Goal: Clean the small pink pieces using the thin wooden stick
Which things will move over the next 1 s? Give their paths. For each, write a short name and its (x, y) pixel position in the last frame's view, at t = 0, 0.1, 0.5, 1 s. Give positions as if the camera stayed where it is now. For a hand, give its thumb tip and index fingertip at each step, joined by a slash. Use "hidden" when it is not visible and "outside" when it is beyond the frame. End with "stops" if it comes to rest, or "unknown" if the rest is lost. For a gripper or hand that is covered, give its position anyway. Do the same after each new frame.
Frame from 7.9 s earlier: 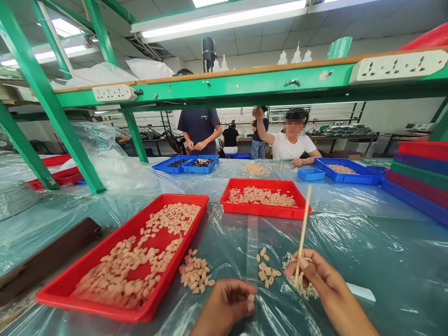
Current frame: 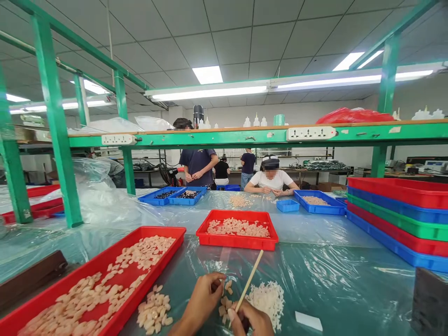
left hand: (229, 282)/(229, 281) (230, 282)/(230, 281) (223, 282)/(224, 285) (229, 302)/(230, 290)

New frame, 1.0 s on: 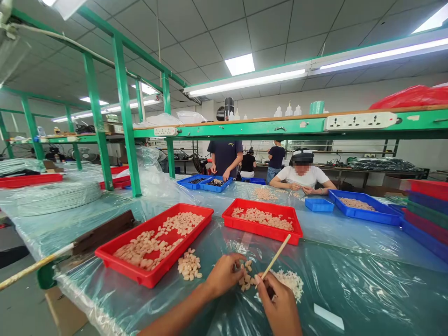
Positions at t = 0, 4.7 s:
thin wooden stick: (273, 261) (307, 289)
left hand: (248, 272)/(249, 264) (236, 296)/(240, 297)
right hand: (257, 277)/(254, 286) (271, 279)/(270, 285)

